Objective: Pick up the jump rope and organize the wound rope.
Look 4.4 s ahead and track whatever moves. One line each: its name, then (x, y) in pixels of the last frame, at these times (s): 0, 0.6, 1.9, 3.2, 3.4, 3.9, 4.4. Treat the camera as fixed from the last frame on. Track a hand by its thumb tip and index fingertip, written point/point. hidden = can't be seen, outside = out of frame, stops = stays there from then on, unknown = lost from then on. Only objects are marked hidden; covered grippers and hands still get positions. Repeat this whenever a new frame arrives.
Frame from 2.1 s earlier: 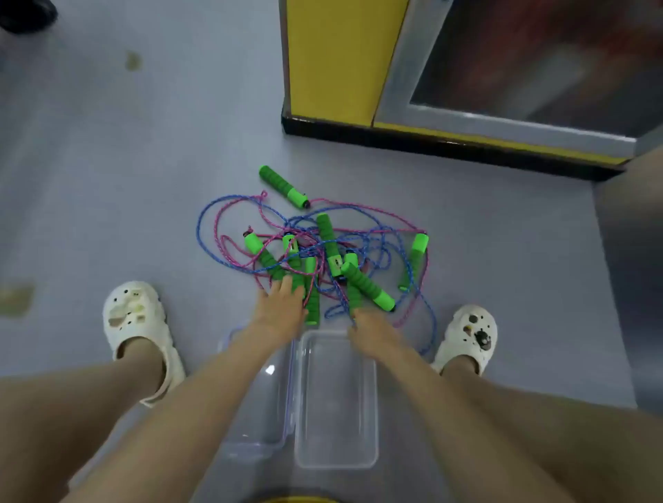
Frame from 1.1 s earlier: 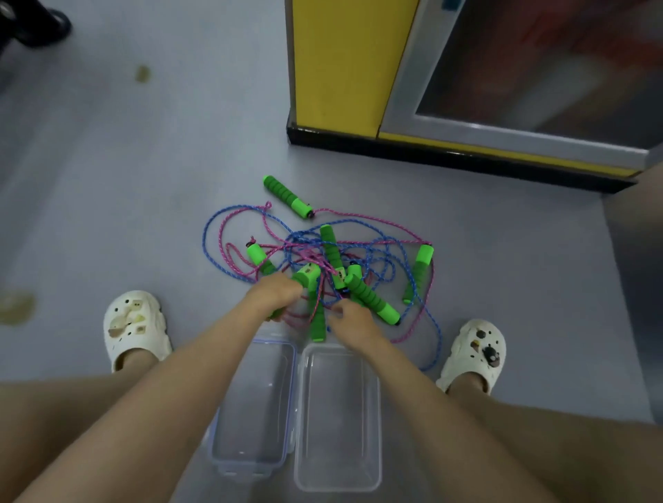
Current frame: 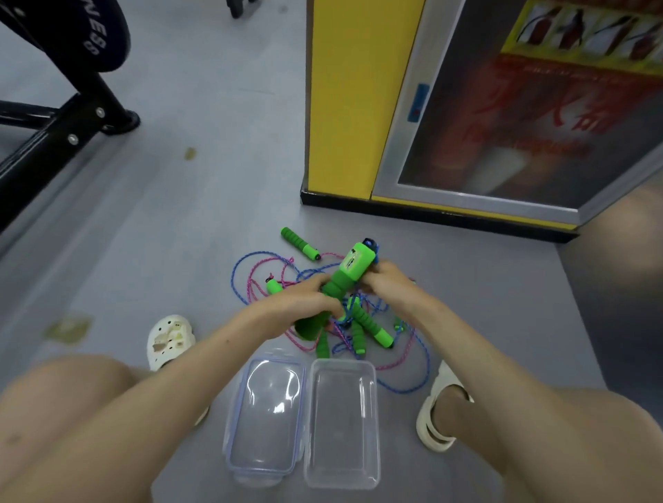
blue jump rope with green handles: (340, 282) (269, 245) (318, 280) (253, 244) (245, 236) (279, 258) (314, 293)
left hand: (341, 317)/(349, 295) (278, 221)/(287, 222) (336, 285)/(350, 276) (269, 222)/(265, 213) (260, 214)/(252, 212) (298, 244)/(272, 232) (349, 292)/(341, 266)
right hand: (353, 277)/(340, 273) (339, 299)/(343, 314) (344, 284)/(335, 283) (360, 287)/(366, 300) (418, 185)/(402, 195) (329, 299)/(325, 305) (342, 281)/(345, 281)

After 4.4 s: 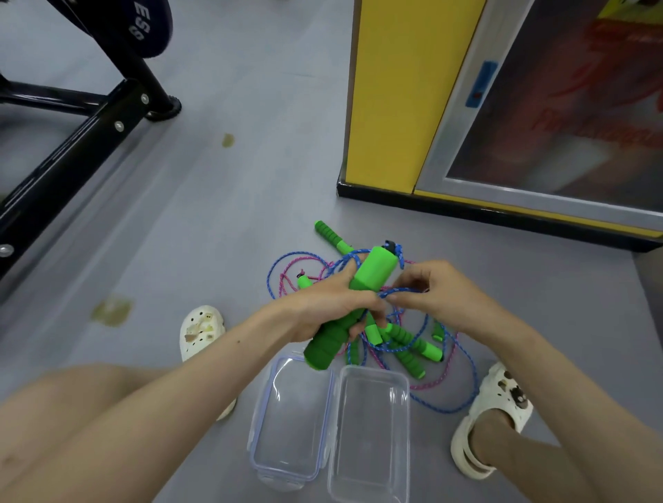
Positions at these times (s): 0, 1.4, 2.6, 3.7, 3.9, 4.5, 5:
blue jump rope with green handles: (350, 306) (260, 232) (345, 294) (284, 252) (314, 278) (338, 309) (331, 292)
left hand: (391, 313)/(382, 277) (275, 208)/(272, 210) (387, 273)/(416, 283) (304, 237)/(273, 213) (342, 280)/(333, 243) (375, 313)/(380, 310) (371, 287)/(405, 292)
right hand: (383, 296)/(387, 296) (457, 211)/(438, 224) (384, 265)/(378, 278) (379, 311)/(380, 327) (392, 278)/(384, 292) (379, 279)/(377, 283) (377, 262)/(358, 286)

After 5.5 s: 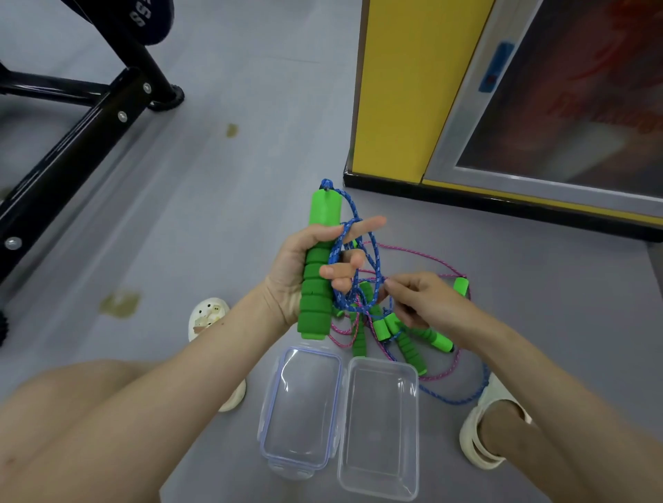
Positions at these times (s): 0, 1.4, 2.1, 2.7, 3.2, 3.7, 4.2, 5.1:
blue jump rope with green handles: (321, 263) (323, 262) (359, 306) (351, 304) (336, 281) (290, 244) (300, 248) (356, 300)
left hand: (353, 237)/(388, 228) (349, 253)/(335, 234) (405, 306)/(405, 304) (389, 314)/(403, 312) (374, 265)/(408, 244) (307, 216)/(295, 218) (329, 231)/(306, 221) (398, 299)/(392, 290)
right hand: (384, 279)/(375, 303) (408, 333)/(401, 337) (387, 319)/(385, 327) (389, 271)/(395, 273) (384, 270)/(377, 300) (383, 330)/(407, 341) (407, 293)/(404, 305) (392, 295)/(391, 307)

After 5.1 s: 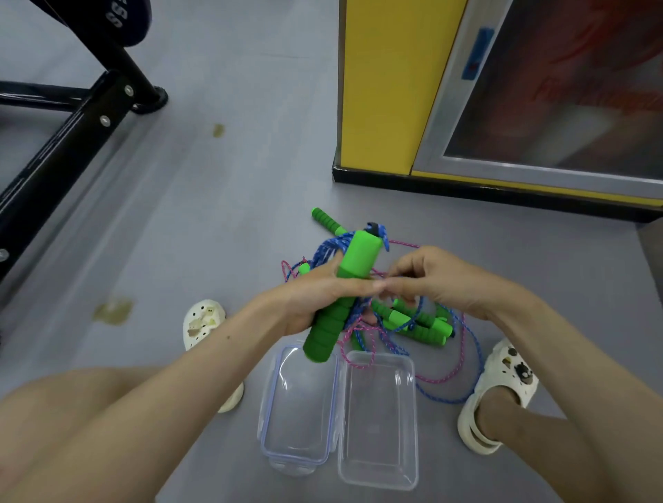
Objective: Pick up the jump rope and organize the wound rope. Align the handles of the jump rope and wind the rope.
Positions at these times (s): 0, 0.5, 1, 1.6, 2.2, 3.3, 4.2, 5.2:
blue jump rope with green handles: (343, 295) (336, 303) (322, 271) (260, 240) (332, 281) (333, 294) (260, 231) (312, 268)
left hand: (385, 292)/(379, 282) (373, 313)/(382, 315) (356, 258)/(385, 223) (275, 227)/(264, 215) (364, 272)/(364, 262) (372, 295)/(405, 290) (275, 219)/(263, 207) (338, 253)/(325, 244)
right hand: (379, 288)/(378, 300) (387, 262)/(389, 262) (373, 282)/(365, 300) (389, 272)/(396, 292) (374, 300)/(369, 315) (376, 261)/(362, 288) (370, 330)/(365, 317) (415, 231)/(398, 261)

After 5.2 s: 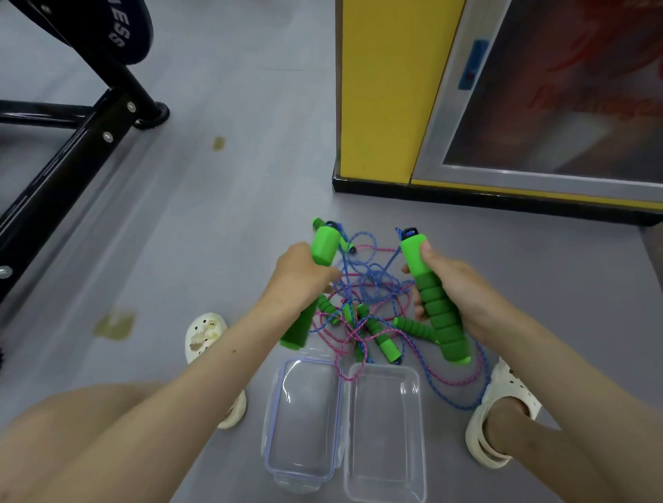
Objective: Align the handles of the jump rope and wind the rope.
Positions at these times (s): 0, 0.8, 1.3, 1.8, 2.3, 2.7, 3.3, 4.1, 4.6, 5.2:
blue jump rope with green handles: (314, 282) (348, 296) (352, 296) (388, 315) (400, 302) (401, 303) (392, 308) (398, 308) (399, 313) (394, 303)
left hand: (340, 267)/(326, 258) (382, 266)/(362, 251) (380, 258)/(369, 252) (396, 285)/(386, 263) (427, 312)/(415, 297) (422, 326)/(422, 322) (414, 329)/(411, 324) (419, 330)/(418, 327) (421, 331)/(425, 336) (416, 316)/(424, 318)
right hand: (416, 243)/(400, 274) (397, 247)/(390, 250) (391, 256)/(383, 259) (386, 268)/(374, 265) (397, 257)/(390, 250) (443, 215)/(405, 240) (414, 244)/(409, 247) (439, 228)/(420, 251) (448, 236)/(417, 253) (422, 251)/(419, 224)

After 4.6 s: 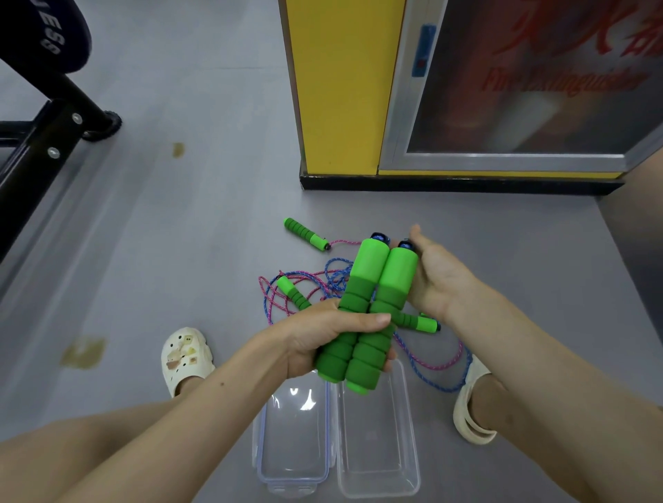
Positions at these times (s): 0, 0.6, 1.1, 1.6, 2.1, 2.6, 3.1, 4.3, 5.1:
blue jump rope with green handles: (369, 309) (363, 300) (357, 300) (360, 304) (360, 300) (356, 290) (347, 278) (332, 267) (335, 268)
left hand: (389, 326)/(395, 330) (383, 311)/(393, 311) (373, 307)/(392, 318) (379, 316)/(394, 322) (380, 309)/(391, 313) (372, 295)/(393, 303) (366, 277)/(387, 287) (351, 259)/(373, 271) (354, 262)/(369, 273)
right hand: (411, 225)/(383, 246) (387, 244)/(381, 216) (373, 265)/(360, 218) (366, 262)/(360, 245) (382, 254)/(369, 242) (376, 251)/(379, 241) (385, 256)/(391, 253) (357, 253)/(364, 272) (396, 251)/(384, 250)

